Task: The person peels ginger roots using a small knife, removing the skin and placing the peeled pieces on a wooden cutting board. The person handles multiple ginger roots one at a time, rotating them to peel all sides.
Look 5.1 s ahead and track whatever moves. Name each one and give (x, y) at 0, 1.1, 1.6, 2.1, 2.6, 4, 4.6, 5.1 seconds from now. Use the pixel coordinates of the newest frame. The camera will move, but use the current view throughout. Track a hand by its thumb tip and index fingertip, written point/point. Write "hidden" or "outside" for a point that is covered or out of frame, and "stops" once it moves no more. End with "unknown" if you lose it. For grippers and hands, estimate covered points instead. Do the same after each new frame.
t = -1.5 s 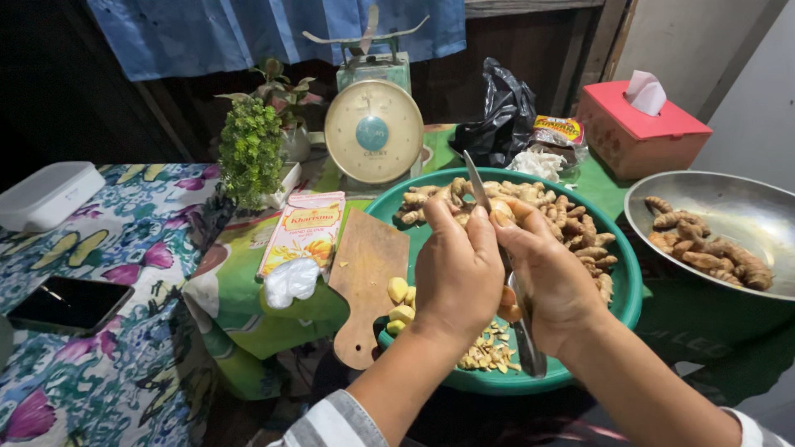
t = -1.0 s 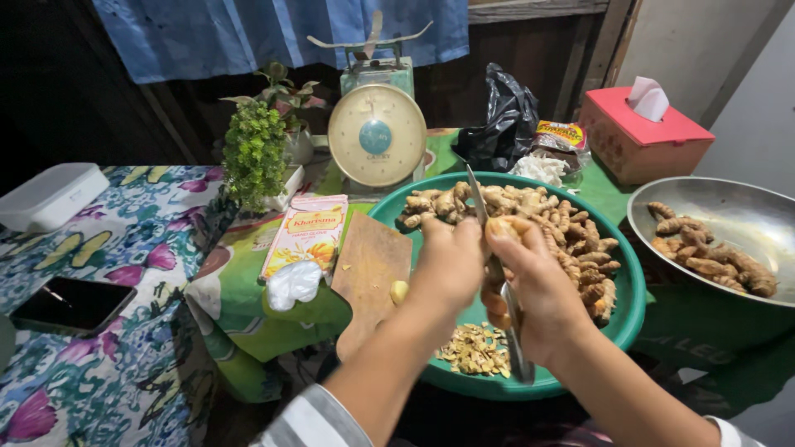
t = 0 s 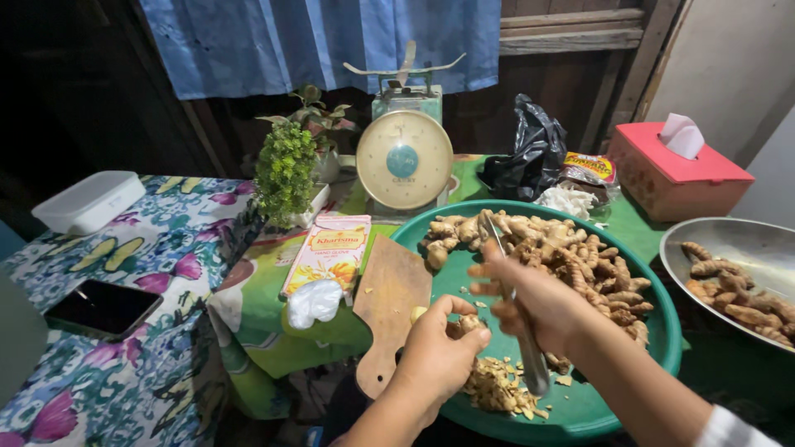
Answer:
small steel knife: (514, 302) (552, 360) (564, 340) (565, 342) (581, 358) (532, 318) (531, 318) (546, 348)
small ginger knob: (466, 327) (503, 306) (495, 309) (499, 300) (504, 300) (511, 297) (512, 318) (502, 306)
left hand: (488, 332)/(475, 315) (507, 310)/(492, 294) (499, 306)/(488, 289) (497, 304)/(486, 274) (500, 304)/(491, 287) (520, 307)/(509, 298) (536, 322)/(516, 329) (498, 297)/(490, 286)
right hand: (494, 251)/(478, 278) (537, 319)/(524, 329) (569, 303)/(538, 295) (563, 307)/(539, 303) (580, 309)/(546, 317) (540, 323)/(525, 293) (541, 320)/(526, 329) (540, 294)/(527, 327)

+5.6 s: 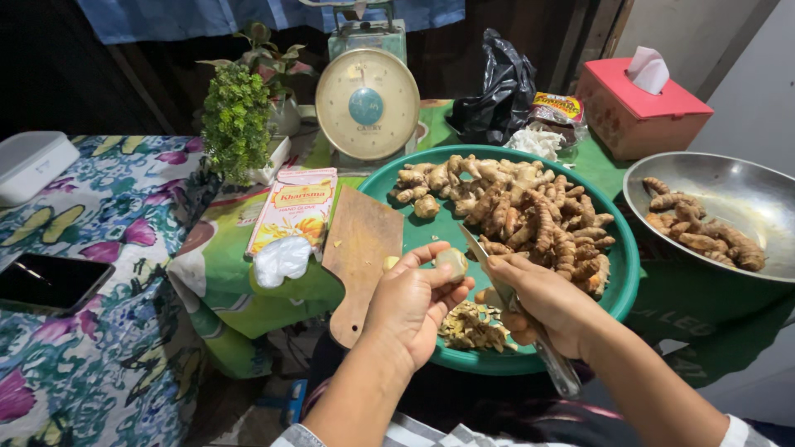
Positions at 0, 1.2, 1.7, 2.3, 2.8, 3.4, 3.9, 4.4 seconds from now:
small steel knife: (514, 304) (499, 276) (422, 281) (400, 267) (382, 246) (384, 249) (400, 276) (465, 241)
small ginger knob: (451, 263) (371, 216) (368, 239) (366, 243) (365, 241) (366, 230) (364, 235) (419, 235)
left hand: (446, 268)/(444, 251) (366, 226)/(372, 216) (369, 250)/(367, 237) (370, 246)/(365, 233) (365, 241)/(366, 233) (364, 237)/(365, 228) (365, 237)/(362, 233) (414, 246)/(414, 223)
right hand: (498, 261)/(486, 278) (489, 267)/(476, 255) (427, 279)/(422, 251) (407, 284)/(397, 256) (389, 274)/(384, 244) (393, 281)/(386, 254) (416, 303)/(407, 283) (444, 242)/(448, 257)

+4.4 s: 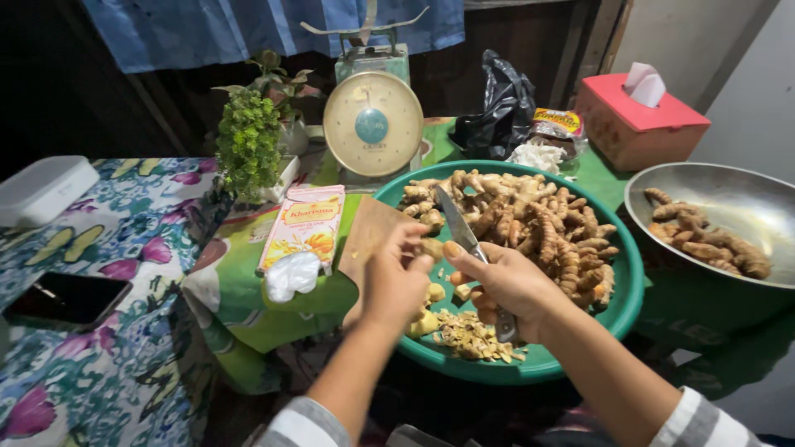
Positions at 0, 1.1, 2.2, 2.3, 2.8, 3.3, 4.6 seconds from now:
small steel knife: (473, 253) (494, 258) (541, 268) (535, 275) (489, 269) (489, 273) (507, 291)
small ginger knob: (430, 248) (434, 260) (459, 244) (462, 243) (470, 248) (469, 253) (479, 261)
left hand: (425, 260)/(425, 237) (431, 259)/(429, 244) (447, 244)/(448, 238) (451, 245)/(451, 237) (460, 249)/(456, 240) (463, 251)/(459, 242) (473, 261)/(473, 254)
right hand: (452, 255)/(457, 269) (476, 268)/(482, 281) (531, 234)/(516, 254) (523, 243)/(506, 247) (487, 279)/(479, 245) (485, 275)/(471, 253) (493, 270)/(481, 269)

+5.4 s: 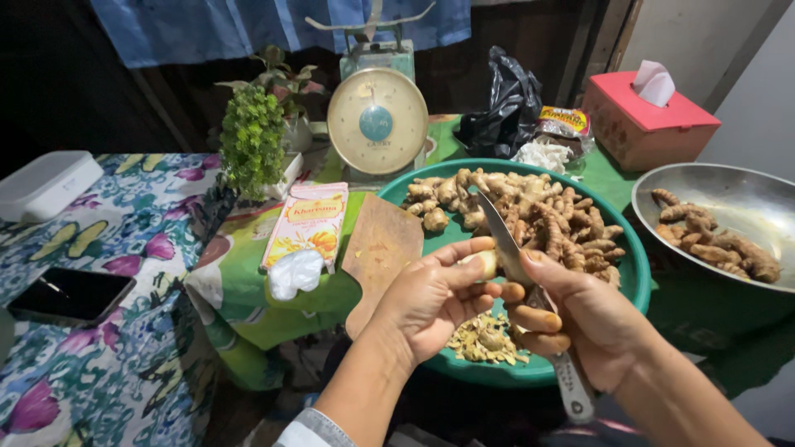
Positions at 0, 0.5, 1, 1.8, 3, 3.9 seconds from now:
small steel knife: (534, 298) (497, 277) (499, 274) (517, 292) (518, 280) (498, 275)
small ginger knob: (482, 264) (479, 259) (480, 267) (481, 259) (466, 249) (477, 261)
left hand: (479, 260)/(487, 247) (469, 257)/(470, 257) (482, 266)/(489, 262) (478, 259)/(489, 252) (468, 254)/(469, 244) (474, 263)/(476, 252)
right hand: (530, 257)/(512, 271) (499, 290)/(489, 255) (500, 277)/(484, 268) (509, 283)/(494, 249) (520, 278)/(501, 250) (493, 278)/(480, 265)

